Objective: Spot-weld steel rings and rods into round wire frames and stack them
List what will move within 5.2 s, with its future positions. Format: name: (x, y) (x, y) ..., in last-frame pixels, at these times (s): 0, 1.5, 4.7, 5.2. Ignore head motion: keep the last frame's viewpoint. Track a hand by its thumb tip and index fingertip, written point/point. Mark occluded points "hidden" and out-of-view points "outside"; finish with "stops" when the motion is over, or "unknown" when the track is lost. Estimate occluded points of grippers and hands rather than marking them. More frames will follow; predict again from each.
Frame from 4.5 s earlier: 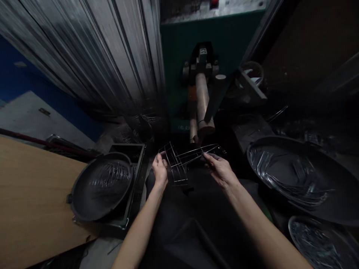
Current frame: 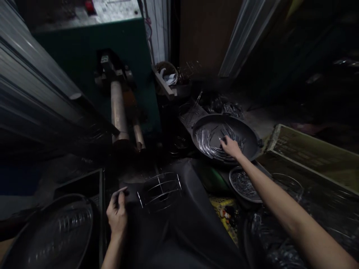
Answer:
round wire basket frame: (160, 192) (152, 175) (143, 168) (143, 168)
bent steel rod: (222, 142) (144, 159) hidden hidden
bent steel rod: hidden hidden (246, 121) (199, 153)
left hand: (121, 193)/(124, 189) (143, 183)/(128, 167) (195, 180)/(195, 166) (189, 183)/(194, 186)
right hand: (221, 139)/(221, 140) (135, 148)/(141, 146) (239, 122)/(234, 125) (194, 141)/(194, 146)

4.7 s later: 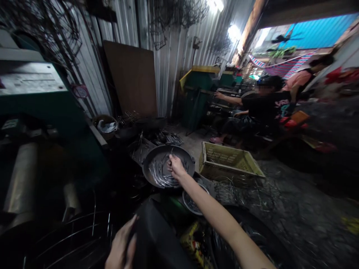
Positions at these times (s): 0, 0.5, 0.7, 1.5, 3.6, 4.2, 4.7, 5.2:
round wire basket frame: (76, 239) (76, 239) (76, 239) (72, 245) outside outside outside outside
bent steel rod: (171, 155) (136, 197) (114, 208) (72, 228) hidden hidden hidden hidden
left hand: (139, 229)/(139, 210) (133, 236)/(143, 235) (116, 241)/(126, 241) (57, 258)/(21, 250) unknown
right hand: (167, 157)/(165, 160) (130, 187)/(130, 191) (107, 232)/(110, 230) (62, 211)/(73, 204) (112, 221)/(117, 206) (90, 229)/(84, 230) (98, 219)/(101, 209) (82, 240)/(88, 241)

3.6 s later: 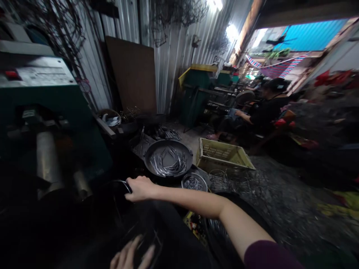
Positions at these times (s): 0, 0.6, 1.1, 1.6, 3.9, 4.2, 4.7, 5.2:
round wire basket frame: (137, 235) outside outside outside (130, 255) (134, 260) (130, 262) (129, 258)
right hand: (125, 197)/(128, 187) (105, 206)/(99, 208) (110, 200)/(111, 193) (97, 216)/(101, 219) (129, 217)/(127, 223) (106, 239)/(113, 240) (111, 237)/(121, 236) (105, 247)/(115, 247)

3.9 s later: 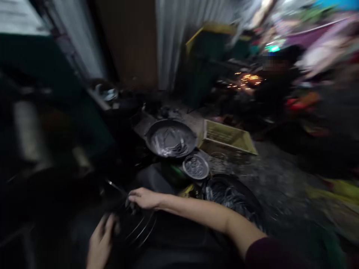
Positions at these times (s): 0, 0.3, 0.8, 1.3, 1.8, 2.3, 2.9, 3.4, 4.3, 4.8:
round wire basket frame: (134, 224) (131, 234) (125, 238) (126, 232) (123, 245) (121, 244) (116, 251) (125, 233) (91, 198) (91, 192)
left hand: (112, 212)/(113, 213) (122, 214)/(131, 211) (127, 245)/(123, 229) (133, 245)/(126, 223) (115, 198)/(119, 197) (116, 195)/(117, 196) (97, 208)/(99, 209) (133, 255)/(131, 229) (96, 203)/(69, 200) (95, 198)/(69, 193)
right hand: (131, 194)/(130, 199) (109, 214)/(117, 213) (115, 211)/(125, 210) (109, 219)/(119, 218) (119, 214)/(127, 219) (128, 205)/(130, 212) (117, 217)/(120, 220) (107, 227)/(117, 219) (70, 177)/(89, 169) (72, 172)/(89, 165)

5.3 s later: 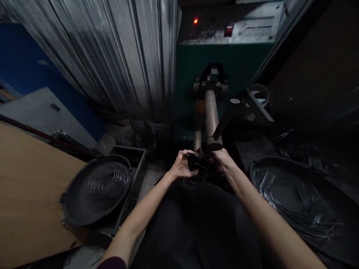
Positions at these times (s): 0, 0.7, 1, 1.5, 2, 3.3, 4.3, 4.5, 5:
round wire basket frame: (201, 168) (204, 168) (199, 167) (198, 167) (202, 173) outside outside outside outside
left hand: (197, 170)/(194, 153) (195, 170)/(189, 154) (192, 168)/(186, 154) (191, 166)/(185, 153) (192, 170)/(187, 152) (204, 199)/(205, 205) (218, 208)/(223, 202) (214, 209)/(221, 204) (217, 206)/(223, 201)
right hand: (204, 145)/(210, 147) (209, 143)/(214, 147) (205, 143)/(212, 145) (203, 142)/(208, 143) (211, 131)/(217, 135) (258, 235)/(252, 232) (268, 250)/(261, 246) (265, 254)/(263, 255) (269, 258)/(266, 258)

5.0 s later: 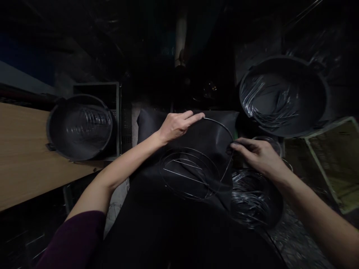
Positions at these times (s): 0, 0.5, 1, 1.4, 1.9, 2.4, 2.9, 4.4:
round wire basket frame: (189, 170) (188, 169) (188, 168) (183, 165) (183, 159) (183, 149) (186, 148) (182, 129)
left hand: (193, 118)/(201, 114) (184, 116)/(189, 109) (184, 113)/(188, 110) (175, 93)/(179, 84) (169, 74)/(169, 70) (167, 68)/(170, 63) (170, 66)/(171, 64) (145, 125)/(157, 131)
right hand: (232, 145)/(229, 145) (213, 119)/(211, 122) (209, 116)/(198, 106) (207, 95)/(193, 83) (197, 75)/(189, 75) (195, 70)/(189, 69) (195, 69)/(195, 73) (249, 72)/(237, 87)

